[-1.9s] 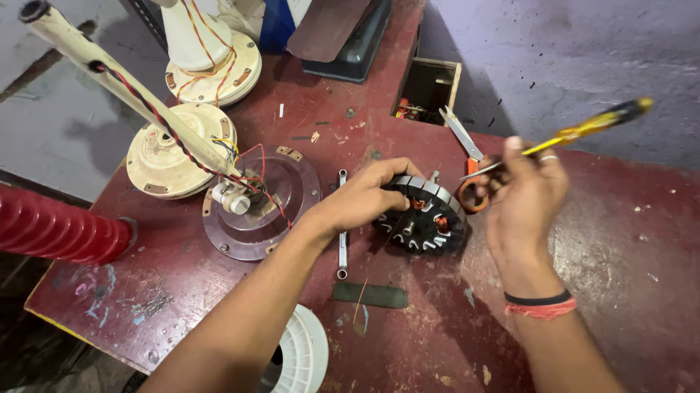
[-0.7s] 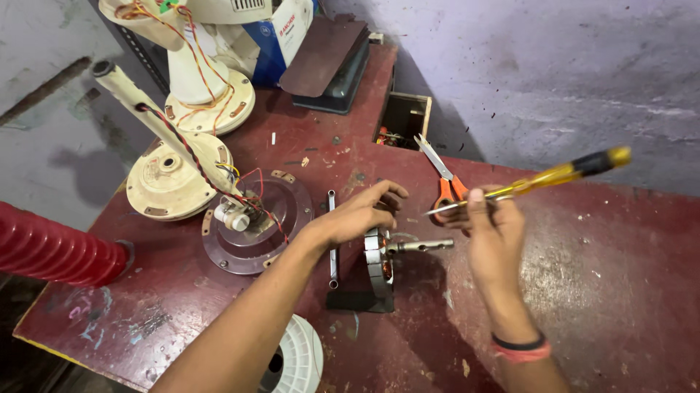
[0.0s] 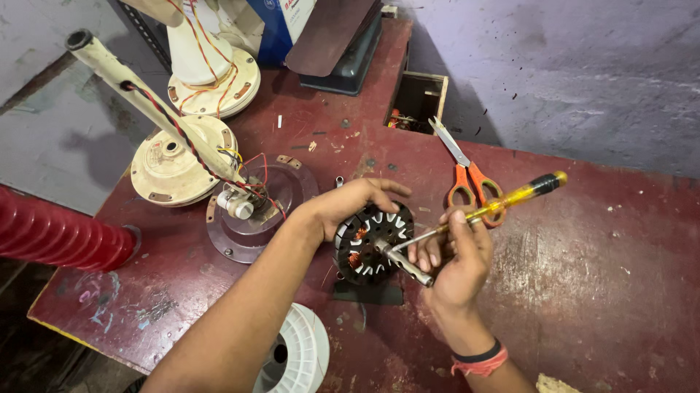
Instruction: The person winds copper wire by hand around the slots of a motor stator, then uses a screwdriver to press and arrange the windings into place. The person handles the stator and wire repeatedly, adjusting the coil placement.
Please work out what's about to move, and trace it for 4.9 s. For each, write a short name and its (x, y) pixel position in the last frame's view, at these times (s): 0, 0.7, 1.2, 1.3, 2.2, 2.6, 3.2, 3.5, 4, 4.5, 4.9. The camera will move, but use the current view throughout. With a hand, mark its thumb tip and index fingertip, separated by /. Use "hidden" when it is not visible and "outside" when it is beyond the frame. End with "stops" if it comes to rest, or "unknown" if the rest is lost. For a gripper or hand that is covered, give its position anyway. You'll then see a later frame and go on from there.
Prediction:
round slotted motor stator: (373, 242) (393, 241) (389, 239) (388, 241) (392, 244) (393, 245) (391, 245) (390, 247) (390, 246) (394, 243) (395, 242)
yellow-handled screwdriver: (489, 209) (541, 217) (515, 213) (512, 211) (517, 211) (508, 203) (507, 191) (509, 193) (519, 190) (438, 203) (427, 219)
left hand: (395, 208)/(413, 198) (400, 206)/(417, 194) (387, 208)/(406, 202) (388, 210)/(407, 204) (399, 213)/(400, 205) (405, 225)/(409, 201) (402, 228)/(409, 202) (402, 229)/(410, 204) (401, 228)/(409, 203) (403, 225)/(404, 202) (405, 224)/(409, 198)
right hand: (461, 214)/(445, 224) (494, 209)/(482, 217) (466, 211)/(459, 211) (463, 209)/(455, 211) (487, 202)/(473, 208) (461, 201)/(463, 197) (452, 201)/(459, 195) (450, 202)/(459, 198) (465, 203)/(474, 204) (448, 233)/(461, 232) (392, 315)/(396, 302)

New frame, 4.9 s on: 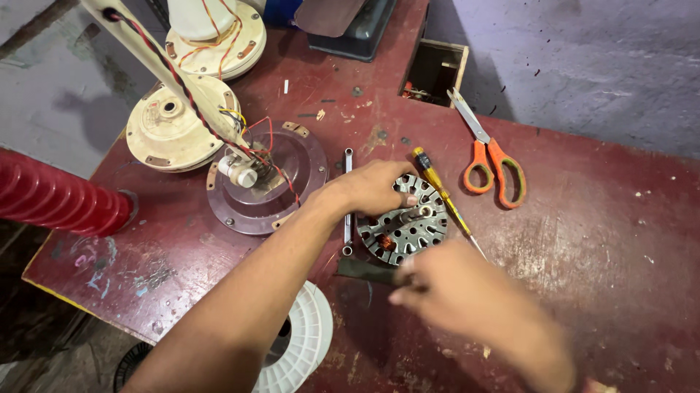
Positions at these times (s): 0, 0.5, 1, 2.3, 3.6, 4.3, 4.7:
dark sandpaper strip: (366, 271) (360, 279) (471, 185) (452, 252) (446, 239) (453, 253) (457, 258)
left hand: (414, 203)/(419, 176) (412, 195)/(419, 172) (409, 198)/(422, 175) (414, 209)/(431, 189) (418, 210)/(435, 188) stops
right hand: (398, 294)/(401, 281) (381, 287)/(382, 285) (474, 191)/(474, 188) (443, 218)/(451, 227) (444, 209)/(456, 221) (445, 216)/(453, 223) (451, 219)/(457, 210)

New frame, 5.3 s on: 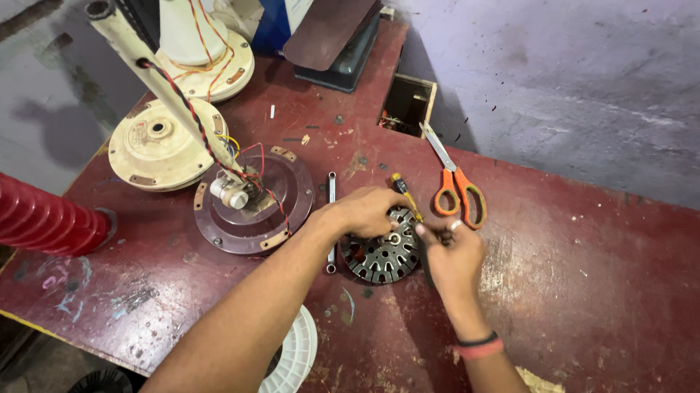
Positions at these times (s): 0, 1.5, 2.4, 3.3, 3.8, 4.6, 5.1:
dark sandpaper strip: (424, 262) (426, 238) (420, 221) (437, 255) (437, 257) (422, 220) (423, 219)
right hand: (420, 224)/(424, 222) (416, 225)/(422, 223) (411, 213)/(416, 213) (418, 239)/(426, 243) (417, 239)/(426, 241) (407, 211)/(415, 215) (408, 211)/(416, 214)

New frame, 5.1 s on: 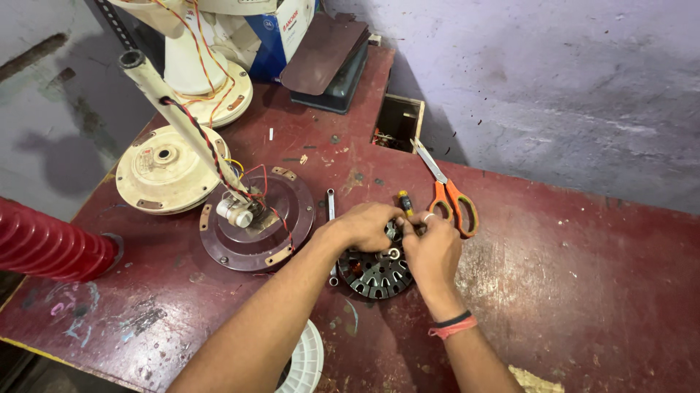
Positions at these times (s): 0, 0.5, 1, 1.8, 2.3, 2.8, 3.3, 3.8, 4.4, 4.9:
dark sandpaper strip: (419, 230) (427, 247) (429, 268) (428, 243) (440, 259) (435, 245) (437, 259) (440, 267) (438, 263) (437, 259)
left hand: (386, 245)/(403, 220) (392, 247)/(393, 221) (388, 250)/(382, 217) (398, 253)/(409, 227) (399, 244)/(407, 225) (399, 246)/(404, 227) (401, 254)/(406, 228) stops
right hand: (405, 223)/(412, 225) (412, 238)/(420, 239) (412, 254)/(419, 260) (412, 233)/(419, 235) (424, 251)/(431, 252) (417, 233)/(423, 231) (417, 241)/(425, 242) (419, 250)/(427, 251) (420, 249)/(428, 251) (418, 241)/(427, 243)

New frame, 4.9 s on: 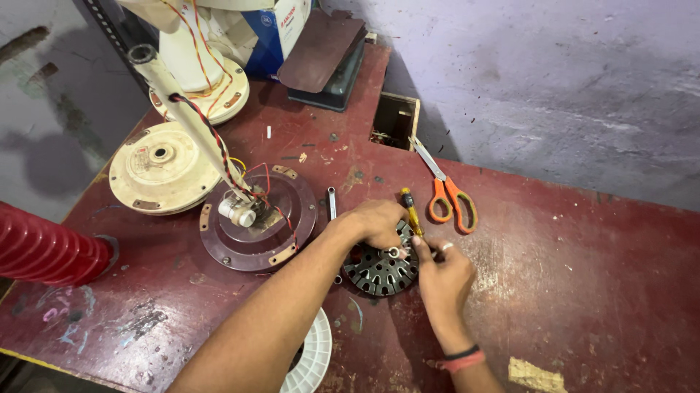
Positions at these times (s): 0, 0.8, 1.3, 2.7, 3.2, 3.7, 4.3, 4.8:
dark sandpaper strip: (435, 255) (426, 237) (423, 231) (437, 266) (425, 302) (416, 298) (413, 290) (411, 288)
left hand: (400, 252)/(404, 223) (397, 247)/(407, 226) (394, 241)/(405, 227) (398, 253)/(401, 225) (390, 238)/(403, 225) (408, 246)/(406, 227) (410, 237)/(397, 223) (408, 232)/(401, 220)
right hand: (416, 238)/(425, 240) (412, 227)/(417, 229) (408, 221)/(415, 222) (418, 250)/(425, 252) (417, 267)/(426, 271) (416, 260)/(423, 263) (418, 255)/(423, 262) (417, 254)/(423, 261)

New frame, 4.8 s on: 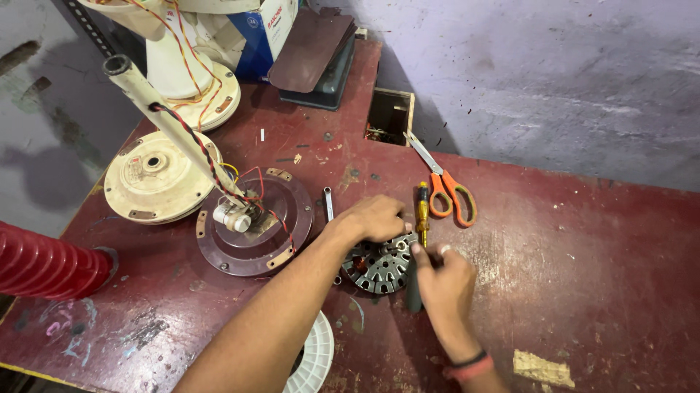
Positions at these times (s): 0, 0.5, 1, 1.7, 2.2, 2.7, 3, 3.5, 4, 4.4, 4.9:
dark sandpaper strip: (413, 284) (418, 289) (423, 281) (421, 295) (409, 289) (411, 286) (408, 280) (419, 256) (429, 246) (430, 246) (434, 254)
left hand: (408, 228)/(401, 216) (404, 221)/(400, 213) (407, 229)/(414, 221) (412, 234)/(404, 220) (411, 234)/(407, 221) (411, 235)/(409, 224) (409, 234)/(408, 224) (406, 227)/(396, 223) (407, 224)/(409, 220) stops
right hand: (418, 249)/(424, 256) (418, 253)/(425, 258) (421, 255)/(427, 251) (415, 287)/(418, 261) (403, 294)/(416, 258) (404, 284)/(418, 254) (402, 280)/(415, 255) (417, 262)/(427, 246) (413, 233)/(420, 231) (411, 237)/(418, 236) (415, 243)/(421, 243)

